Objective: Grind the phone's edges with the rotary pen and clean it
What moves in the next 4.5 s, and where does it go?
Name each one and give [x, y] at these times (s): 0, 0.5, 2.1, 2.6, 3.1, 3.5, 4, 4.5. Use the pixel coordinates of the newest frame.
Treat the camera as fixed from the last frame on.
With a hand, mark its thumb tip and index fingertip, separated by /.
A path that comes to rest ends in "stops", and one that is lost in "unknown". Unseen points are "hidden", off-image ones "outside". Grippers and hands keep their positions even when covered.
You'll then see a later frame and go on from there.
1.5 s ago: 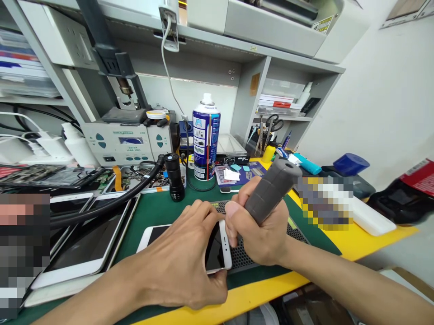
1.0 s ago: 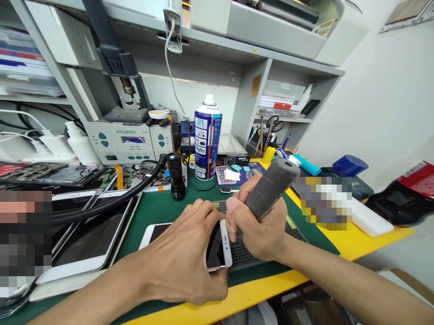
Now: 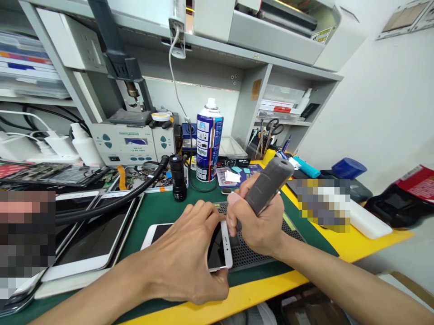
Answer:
grey rotary pen: [260, 194] [260, 190] [253, 199] [254, 199] [253, 200] [271, 183] [288, 160] [305, 235]
white smartphone: [209, 247] [209, 246] [207, 249] [208, 247] [207, 247] [207, 247] [203, 243] [200, 250]
left hand: [219, 272]/[223, 242] [219, 271]/[224, 238] [214, 265]/[224, 237] [216, 262]/[222, 246] unknown
right hand: [230, 193]/[243, 199] [232, 189]/[243, 195] [229, 204]/[246, 208] [227, 204]/[244, 207] [226, 204]/[244, 209] [243, 176]/[253, 188] [273, 160]/[267, 162] [349, 236]/[290, 220]

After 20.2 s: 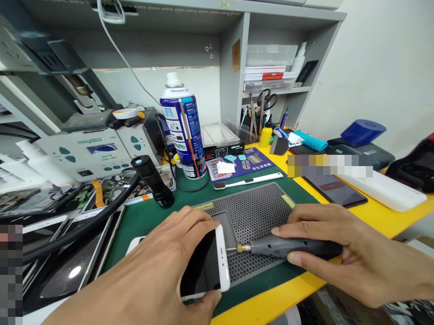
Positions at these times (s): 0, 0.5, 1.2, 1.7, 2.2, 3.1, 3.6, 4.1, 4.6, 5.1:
grey rotary pen: [290, 247] [290, 247] [290, 248] [290, 247] [291, 247] [291, 248] [290, 214] [246, 185] [216, 200] [218, 198]
white smartphone: [189, 265] [189, 264] [188, 265] [189, 265] [189, 265] [189, 265] [186, 266] [137, 313] hidden hidden
left hand: [208, 283]/[224, 223] [209, 284]/[224, 224] [208, 282]/[224, 222] [208, 284]/[225, 222] [209, 288]/[222, 224] [208, 286]/[224, 223] [213, 295]/[225, 228] outside/[227, 247] unknown
right hand: [297, 254]/[274, 237] [297, 254]/[274, 235] [299, 256]/[275, 236] [297, 253]/[274, 237] [296, 253]/[274, 238] [297, 254]/[275, 238] [295, 219]/[279, 207] [215, 209]/[216, 189] [176, 280]/[188, 206] [189, 264]/[198, 222]

